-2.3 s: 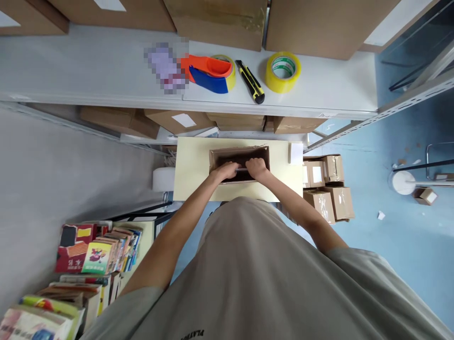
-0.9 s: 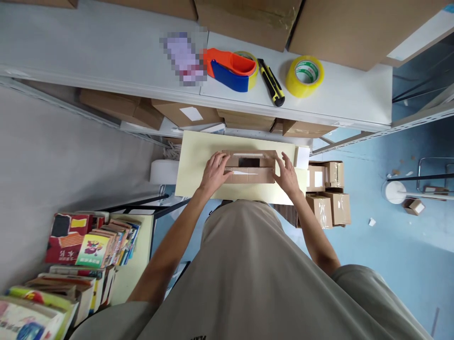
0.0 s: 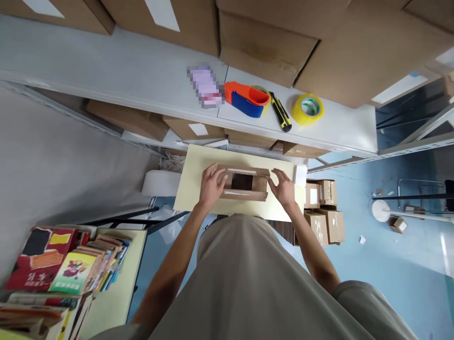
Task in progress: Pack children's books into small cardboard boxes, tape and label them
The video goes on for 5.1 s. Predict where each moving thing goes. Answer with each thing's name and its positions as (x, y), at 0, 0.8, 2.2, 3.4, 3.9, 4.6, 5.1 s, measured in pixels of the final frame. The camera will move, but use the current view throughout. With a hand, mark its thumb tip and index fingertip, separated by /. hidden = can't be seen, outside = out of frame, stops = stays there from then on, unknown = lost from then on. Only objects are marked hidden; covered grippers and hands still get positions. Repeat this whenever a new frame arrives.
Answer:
orange and blue tape dispenser: (247, 99) (245, 107) (217, 199) (224, 180) (225, 181) (230, 184) (258, 183)
left hand: (225, 175)/(226, 171) (220, 149)/(226, 148) (204, 188)/(207, 190) (215, 178)/(217, 182) (217, 183)/(218, 177) (240, 186)/(241, 173) (236, 188)/(237, 180)
right hand: (269, 177)/(269, 171) (242, 123)/(250, 115) (210, 202)/(229, 205) (213, 180)/(237, 184) (216, 181)/(237, 185) (219, 184)/(241, 185) (249, 185)/(271, 185)

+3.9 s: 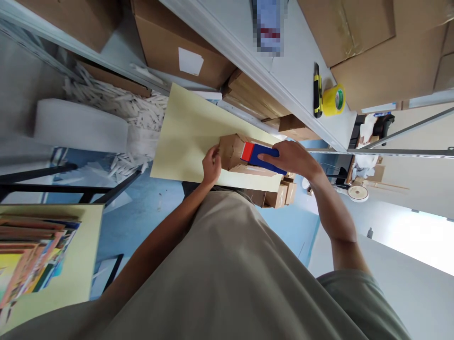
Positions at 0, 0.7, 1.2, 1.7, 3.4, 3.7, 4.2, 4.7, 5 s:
small cardboard box: (241, 155) (252, 159) (253, 157) (255, 158) (245, 154) stops
orange and blue tape dispenser: (262, 157) (265, 160) (281, 162) (307, 165) (276, 178) (277, 188) (278, 203) (289, 191) (291, 179)
left hand: (224, 153)/(219, 145) (253, 160)/(253, 146) (246, 162)/(245, 153) (248, 162)/(242, 152) (294, 193)/(282, 191) (286, 214)/(272, 211) (279, 227)/(270, 224) (296, 208)/(286, 207) (297, 192)/(292, 194)
right hand: (254, 156)/(274, 163) (255, 160)/(274, 163) (274, 163)/(291, 165) (304, 167)/(311, 167) (276, 179)/(271, 182) (278, 190)/(273, 190) (280, 206)/(274, 207) (291, 193)/(284, 193) (294, 181)/(286, 182)

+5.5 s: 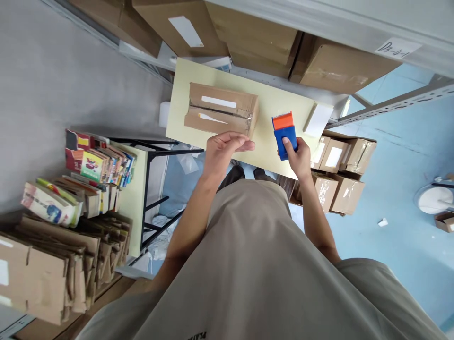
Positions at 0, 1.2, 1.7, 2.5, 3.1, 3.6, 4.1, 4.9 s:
small cardboard box: (221, 111) (221, 111) (221, 111) (221, 111) (221, 111) (219, 112) (222, 111) (225, 98)
orange and blue tape dispenser: (285, 134) (273, 126) (272, 127) (271, 134) (261, 122) (257, 112) (261, 111) hidden
left hand: (248, 133)/(245, 140) (240, 120)/(239, 124) (240, 121)/(241, 120) (215, 125)/(212, 122) (162, 106)/(154, 108) (197, 108)/(197, 105) (201, 106)/(196, 108) (207, 130)/(199, 119)
right hand: (282, 137)/(283, 142) (272, 128)/(275, 135) (271, 129)/(274, 137) (268, 136)/(272, 144) (254, 123)/(258, 131) (247, 109)/(256, 119) (252, 106)/(261, 121) unknown

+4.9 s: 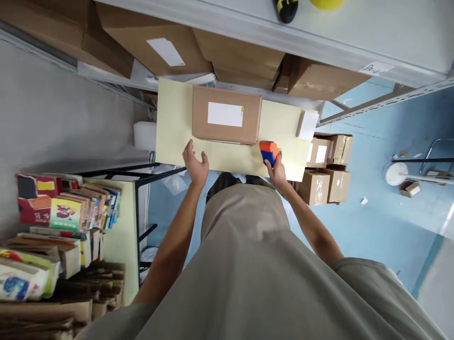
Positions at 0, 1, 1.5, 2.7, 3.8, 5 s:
orange and blue tape dispenser: hidden (277, 166) (274, 172) (283, 160) (276, 146) (266, 120)
left hand: (208, 149)/(197, 138) (265, 173)/(263, 168) (266, 178)/(263, 170) (245, 154)/(241, 157) unknown

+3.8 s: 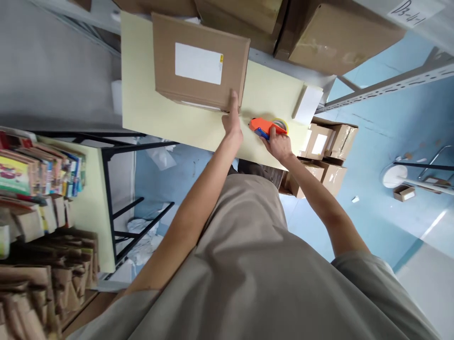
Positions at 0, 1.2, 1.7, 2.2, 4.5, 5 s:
small cardboard box: hidden (195, 72) (183, 85) (185, 88) (179, 96) (155, 96)
orange and blue tape dispenser: (267, 128) (258, 95) (225, 126) (210, 134) (249, 91) outside
right hand: (262, 136)/(272, 129) (258, 102)/(262, 92) (230, 131)/(225, 125) (217, 138)/(212, 136) (243, 95)/(250, 97) outside

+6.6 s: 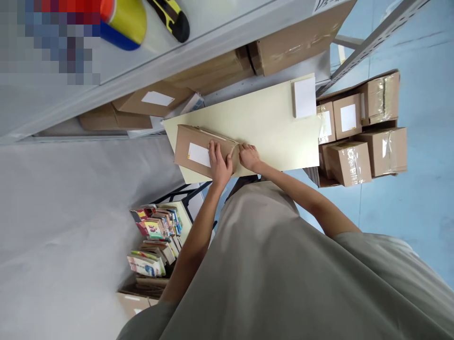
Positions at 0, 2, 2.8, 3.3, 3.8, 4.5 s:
small cardboard box: (206, 153) (221, 152) (238, 130) (242, 134) stops
left hand: (229, 154)/(219, 142) (204, 152)/(212, 149) (229, 159)/(221, 149) (216, 151)/(201, 136) (243, 136)/(234, 118) (264, 128)/(261, 109)

